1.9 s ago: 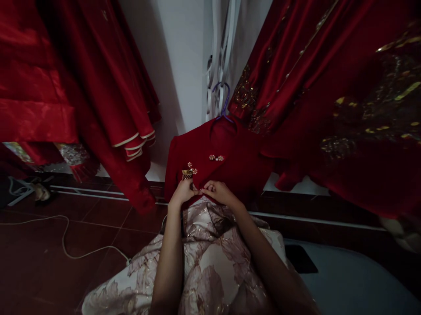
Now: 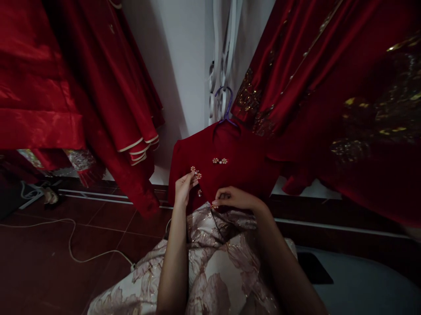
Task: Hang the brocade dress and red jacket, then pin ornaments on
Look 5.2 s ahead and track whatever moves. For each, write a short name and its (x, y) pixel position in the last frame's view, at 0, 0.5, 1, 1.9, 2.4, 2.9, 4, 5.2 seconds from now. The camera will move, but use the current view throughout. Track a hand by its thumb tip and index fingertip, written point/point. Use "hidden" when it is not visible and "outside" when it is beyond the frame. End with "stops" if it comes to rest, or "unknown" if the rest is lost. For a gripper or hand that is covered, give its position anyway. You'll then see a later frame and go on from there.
red jacket with jeweled clasps: (224, 167) (224, 167) (223, 168) (229, 169) (228, 179) (228, 146) (233, 173) (180, 204)
pink brocade dress: (212, 266) (212, 266) (212, 266) (212, 266) (212, 266) (212, 266) (212, 266) (220, 248)
purple wire hanger: (226, 117) (226, 117) (226, 117) (226, 117) (226, 117) (226, 117) (238, 136) (228, 137)
left hand: (194, 173)/(196, 173) (198, 175)/(197, 174) (197, 175)/(197, 173) (225, 164)/(226, 159) (223, 161)/(226, 160) (190, 156)/(187, 136) (186, 189)/(188, 186) (179, 185)/(178, 187)
right hand: (215, 205)/(216, 205) (215, 205)/(216, 205) (216, 205)/(218, 205) (239, 192)/(237, 190) unknown

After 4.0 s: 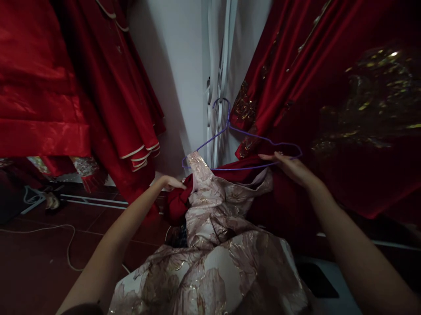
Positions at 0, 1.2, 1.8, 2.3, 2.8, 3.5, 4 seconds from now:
red jacket with jeweled clasps: (227, 179) (176, 209) stops
pink brocade dress: (214, 249) (215, 253) (216, 254) (211, 258) (213, 252) (218, 258) (218, 255)
purple wire hanger: (234, 144) (226, 145) (226, 145) (224, 151) (218, 150) (225, 150) (225, 151)
left hand: (185, 195)/(187, 192) (178, 191)/(177, 193) (214, 176)/(213, 175) (209, 184)/(205, 185) (203, 181)/(198, 182) (220, 183)/(217, 185) (220, 182)/(219, 186)
right hand: (273, 155)/(263, 159) (253, 178)/(252, 187) (255, 188)/(258, 188) (266, 180)/(268, 179) (296, 167)/(300, 162) (266, 153)/(264, 147) (259, 162)/(274, 162)

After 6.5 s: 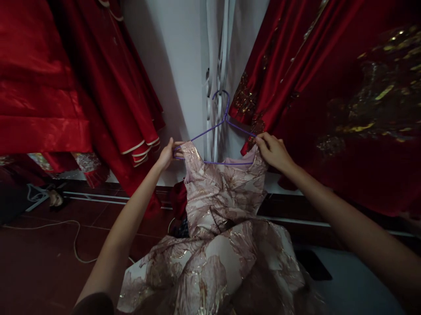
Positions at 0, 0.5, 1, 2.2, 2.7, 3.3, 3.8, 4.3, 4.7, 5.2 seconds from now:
red jacket with jeweled clasps: (179, 199) (175, 181) (195, 160) (185, 167) (198, 159) (209, 157) (220, 157) (222, 159) (222, 164) (221, 164)
pink brocade dress: (218, 238) (218, 236) (218, 238) (214, 259) stops
purple wire hanger: (224, 140) (223, 140) (223, 139) (221, 121) stops
left hand: (181, 145)/(187, 152) (176, 164)/(175, 169) (218, 119)/(215, 128) (200, 137)/(197, 143) (202, 138)/(197, 145) (207, 142)/(201, 148) (206, 143)/(204, 148) (218, 178)/(216, 183) (218, 177)/(214, 183) (212, 179)/(212, 171)
right hand: (257, 140)/(254, 143) (257, 139)/(253, 142) (254, 141)/(252, 145) (211, 153)/(208, 159) (229, 136)/(227, 133) (295, 139)/(301, 143) (228, 150)/(232, 147) (232, 165)/(234, 161) (223, 164)/(225, 158) (220, 172)/(226, 167)

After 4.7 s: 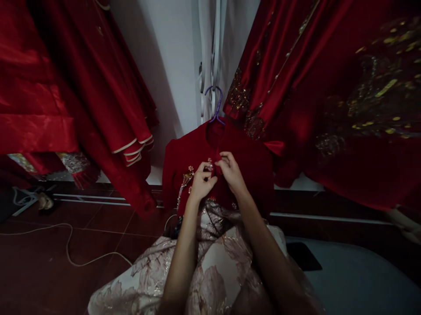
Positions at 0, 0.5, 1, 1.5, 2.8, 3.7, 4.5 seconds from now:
red jacket with jeweled clasps: (218, 162) (217, 162) (217, 163) (217, 162) (217, 162) (208, 160) (213, 157)
left hand: (214, 175)/(210, 182) (208, 178)/(207, 169) (207, 179)/(213, 169) (207, 180)/(212, 168) (213, 172)/(215, 172) (211, 182)/(209, 166) (213, 180)/(209, 165)
right hand: (219, 161)/(221, 156) (216, 170)/(221, 165) (216, 168)/(218, 162) (216, 166)/(218, 161) (216, 170)/(214, 158) (208, 172)/(212, 157) (214, 164)/(215, 159)

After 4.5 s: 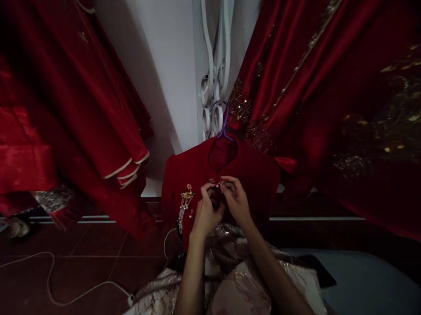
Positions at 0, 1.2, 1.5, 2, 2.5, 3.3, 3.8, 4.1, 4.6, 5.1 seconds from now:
left hand: (223, 205)/(217, 187) (213, 209)/(219, 196) (215, 207)/(221, 191) (218, 201)/(217, 188) (209, 201)/(216, 196) (202, 196)/(201, 192) (195, 195)/(194, 188) (208, 201)/(207, 195) (198, 206)/(197, 200) (198, 199)/(195, 194)
right hand: (223, 186)/(223, 180) (219, 204)/(233, 179) (226, 208)/(230, 180) (237, 207)/(239, 186) (217, 218)/(212, 199) (243, 204)/(245, 193) (240, 203)/(240, 198) (240, 211)/(246, 201) (211, 211)/(212, 203) (213, 208)/(211, 205)

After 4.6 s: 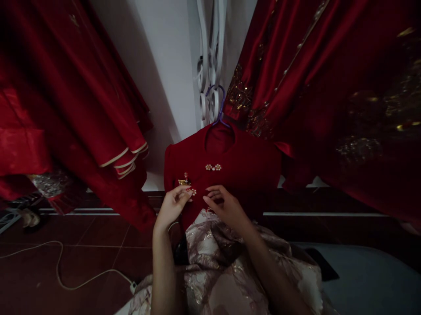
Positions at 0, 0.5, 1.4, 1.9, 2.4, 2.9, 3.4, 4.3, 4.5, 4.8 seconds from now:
left hand: (193, 194)/(193, 189) (194, 188)/(192, 183) (191, 186)/(188, 179) (192, 185)/(190, 178) (191, 185)/(190, 181) (186, 206)/(186, 192) (206, 204)/(198, 192) (195, 206)/(199, 200) stops
right hand: (206, 199)/(208, 192) (208, 196)/(207, 193) (197, 182)/(193, 177) (195, 181)/(192, 177) (196, 180)/(199, 177) (220, 199)/(215, 199) (211, 206)/(212, 204) (202, 206)/(198, 192) (203, 205)/(198, 192) (201, 202)/(197, 190)

